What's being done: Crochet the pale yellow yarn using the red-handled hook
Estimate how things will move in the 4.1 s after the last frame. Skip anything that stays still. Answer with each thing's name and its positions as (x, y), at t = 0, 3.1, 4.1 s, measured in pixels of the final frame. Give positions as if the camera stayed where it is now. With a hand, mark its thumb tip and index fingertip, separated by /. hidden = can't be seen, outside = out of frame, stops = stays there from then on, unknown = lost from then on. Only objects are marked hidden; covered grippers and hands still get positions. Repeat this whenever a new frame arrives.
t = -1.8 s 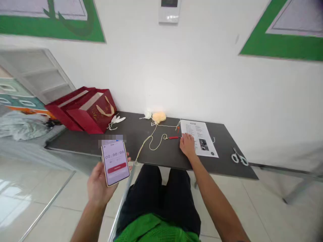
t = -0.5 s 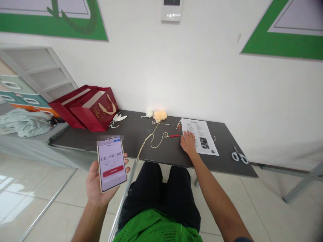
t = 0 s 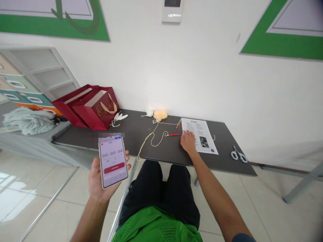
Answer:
right hand: (183, 135)/(183, 131) (176, 139)/(177, 134) (175, 135)/(174, 135)

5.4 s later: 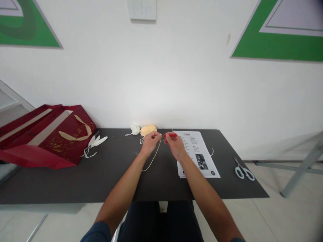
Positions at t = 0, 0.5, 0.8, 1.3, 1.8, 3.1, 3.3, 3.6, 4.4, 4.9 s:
left hand: (161, 135)/(160, 138) (163, 139)/(162, 139) (166, 141)/(164, 143) (162, 138)/(162, 137) (163, 141)/(159, 136) (165, 144)/(164, 142) (163, 141)/(161, 141) (165, 147)/(166, 145) (163, 147)/(161, 138) (156, 142)/(153, 132)

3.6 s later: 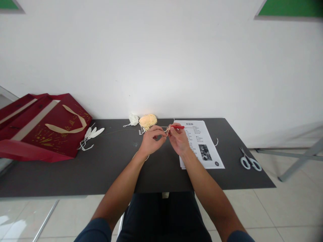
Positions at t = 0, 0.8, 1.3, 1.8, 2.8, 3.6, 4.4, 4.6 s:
red-handled crochet hook: (178, 127) (177, 127) (178, 128) (176, 129) (172, 130) stops
pale yellow working yarn: (166, 132) (165, 131) (160, 131) stops
left hand: (167, 138)/(168, 136) (164, 139)/(162, 129) (156, 134)/(152, 122) (160, 139)/(168, 135) (162, 131)/(159, 122) (163, 131)/(156, 120) (163, 131)/(159, 122) (162, 131)/(159, 122)
right hand: (171, 128)/(172, 126) (170, 129)/(173, 127) (170, 130)/(173, 128) (169, 130)/(171, 128) (164, 131)/(165, 128) (165, 130)/(165, 128) stops

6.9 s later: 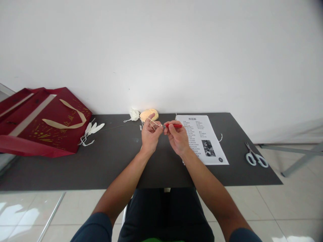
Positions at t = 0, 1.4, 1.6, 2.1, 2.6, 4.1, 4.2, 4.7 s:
left hand: (164, 126)/(155, 114) (161, 130)/(157, 115) (161, 132)/(159, 117) (163, 132)/(162, 119) (164, 129)/(160, 119) (163, 128)/(159, 122) stops
right hand: (169, 125)/(170, 124) (174, 124)/(177, 124) (174, 125)/(177, 124) (174, 123)/(176, 124) (171, 123)/(172, 124) stops

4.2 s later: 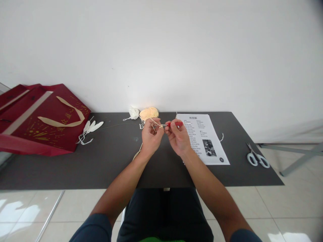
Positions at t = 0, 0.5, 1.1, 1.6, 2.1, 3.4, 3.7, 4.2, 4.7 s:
red-handled crochet hook: (175, 124) (175, 124) (174, 124) (175, 124) (176, 124) (180, 123) (181, 123) (181, 126) (181, 123)
left hand: (163, 127)/(160, 121) (163, 127)/(158, 120) (163, 125)/(155, 116) stops

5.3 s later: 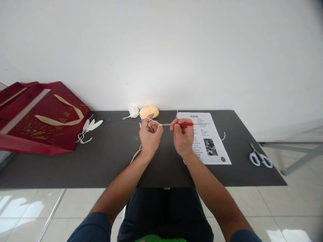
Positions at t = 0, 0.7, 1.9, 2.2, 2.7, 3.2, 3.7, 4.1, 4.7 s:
red-handled crochet hook: (184, 124) (176, 131) (185, 123) (184, 122) (181, 119) (179, 120) (176, 122) stops
left hand: (161, 125)/(154, 115) (161, 122)/(152, 117) (161, 127)/(156, 118) (161, 127)/(157, 118) (168, 127)/(163, 119) (164, 124)/(157, 117) (158, 124)/(152, 118) (160, 124)/(149, 110) (160, 126)/(152, 114)
right hand: (175, 124)/(179, 124) (169, 130)/(172, 128) (178, 119)/(181, 121) (178, 118)/(179, 120) (180, 115)/(177, 120) (177, 118)/(174, 117) (173, 120)/(171, 120) stops

